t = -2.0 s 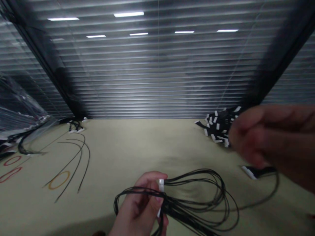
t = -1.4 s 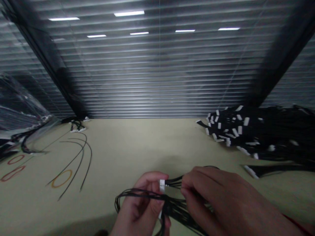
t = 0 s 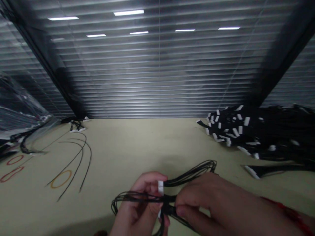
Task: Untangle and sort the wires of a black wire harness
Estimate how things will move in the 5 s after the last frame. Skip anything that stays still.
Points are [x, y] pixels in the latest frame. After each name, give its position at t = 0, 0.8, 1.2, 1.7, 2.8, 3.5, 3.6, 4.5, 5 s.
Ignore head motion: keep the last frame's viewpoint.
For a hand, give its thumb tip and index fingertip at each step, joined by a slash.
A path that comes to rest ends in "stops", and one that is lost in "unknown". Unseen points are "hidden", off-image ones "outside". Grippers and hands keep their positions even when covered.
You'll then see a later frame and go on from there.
black wire harness with white connectors: [166, 199] [166, 195] [166, 199] [165, 199] [163, 192] [170, 200] [171, 201] [167, 197] [167, 200]
left hand: [164, 192]/[166, 183] [164, 186]/[165, 177] [162, 193]/[164, 180] [161, 195]/[165, 181] [160, 187]/[161, 176] [169, 197]/[170, 188] [171, 195]/[170, 187] [164, 194]/[165, 181] [164, 197]/[167, 183]

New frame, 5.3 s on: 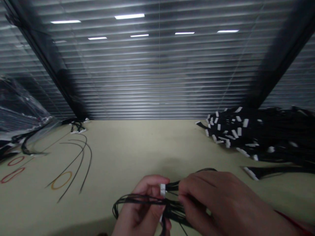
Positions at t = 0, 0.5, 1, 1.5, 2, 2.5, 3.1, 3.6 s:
black wire harness with white connectors: [167, 203] [169, 207] [175, 216] [166, 197] [165, 194] [165, 194] [166, 202] [168, 208]
left hand: [165, 199]/[169, 189] [165, 202]/[171, 190] [171, 208]/[178, 197] [162, 189]/[164, 179] [163, 187]/[164, 177] [163, 190]/[165, 179] [162, 200]/[164, 185] [164, 203]/[169, 189]
right hand: [191, 197]/[187, 205] [203, 181]/[189, 166] [172, 164]/[182, 165] [204, 203]/[211, 220] [207, 185]/[209, 190] [278, 95]/[243, 115] [185, 196]/[184, 204] [184, 198]/[182, 208]

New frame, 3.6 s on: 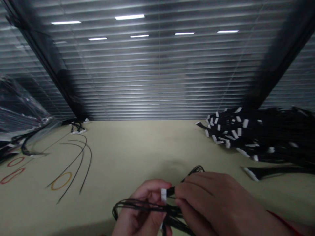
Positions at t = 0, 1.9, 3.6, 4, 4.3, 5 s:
black wire harness with white connectors: [168, 209] [165, 194] [174, 214] [171, 210] [165, 195] [166, 199]
left hand: [164, 204]/[169, 190] [162, 189]/[163, 179] [176, 211]/[179, 200] [168, 203]/[173, 194] [163, 190]/[164, 180] [162, 193]/[166, 184]
right hand: [184, 199]/[182, 209] [278, 102]/[242, 125] [177, 160]/[183, 159] [181, 176]/[187, 167] [207, 189]/[218, 200] [183, 206]/[180, 215]

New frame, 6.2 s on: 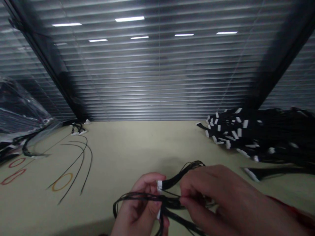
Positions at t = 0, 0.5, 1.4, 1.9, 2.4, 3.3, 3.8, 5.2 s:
black wire harness with white connectors: [165, 200] [164, 201] [169, 211] [164, 195] [163, 194] [166, 197] [165, 202] [170, 211]
right hand: [190, 194]/[190, 204] [194, 199]/[190, 210] [183, 200]/[180, 209] [194, 173]/[194, 169] unknown

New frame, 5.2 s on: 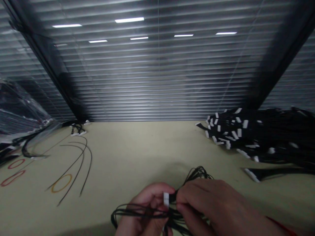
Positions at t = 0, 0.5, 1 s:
right hand: [186, 204]/[181, 213] [192, 177]/[183, 158] [180, 184]/[180, 169]

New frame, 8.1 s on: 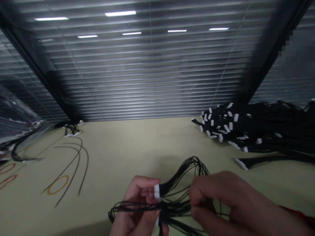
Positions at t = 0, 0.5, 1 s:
black wire harness with white connectors: [163, 206] [167, 222] [169, 209]
right hand: [201, 207]/[204, 226] [199, 205]/[206, 232] [190, 202]/[187, 209]

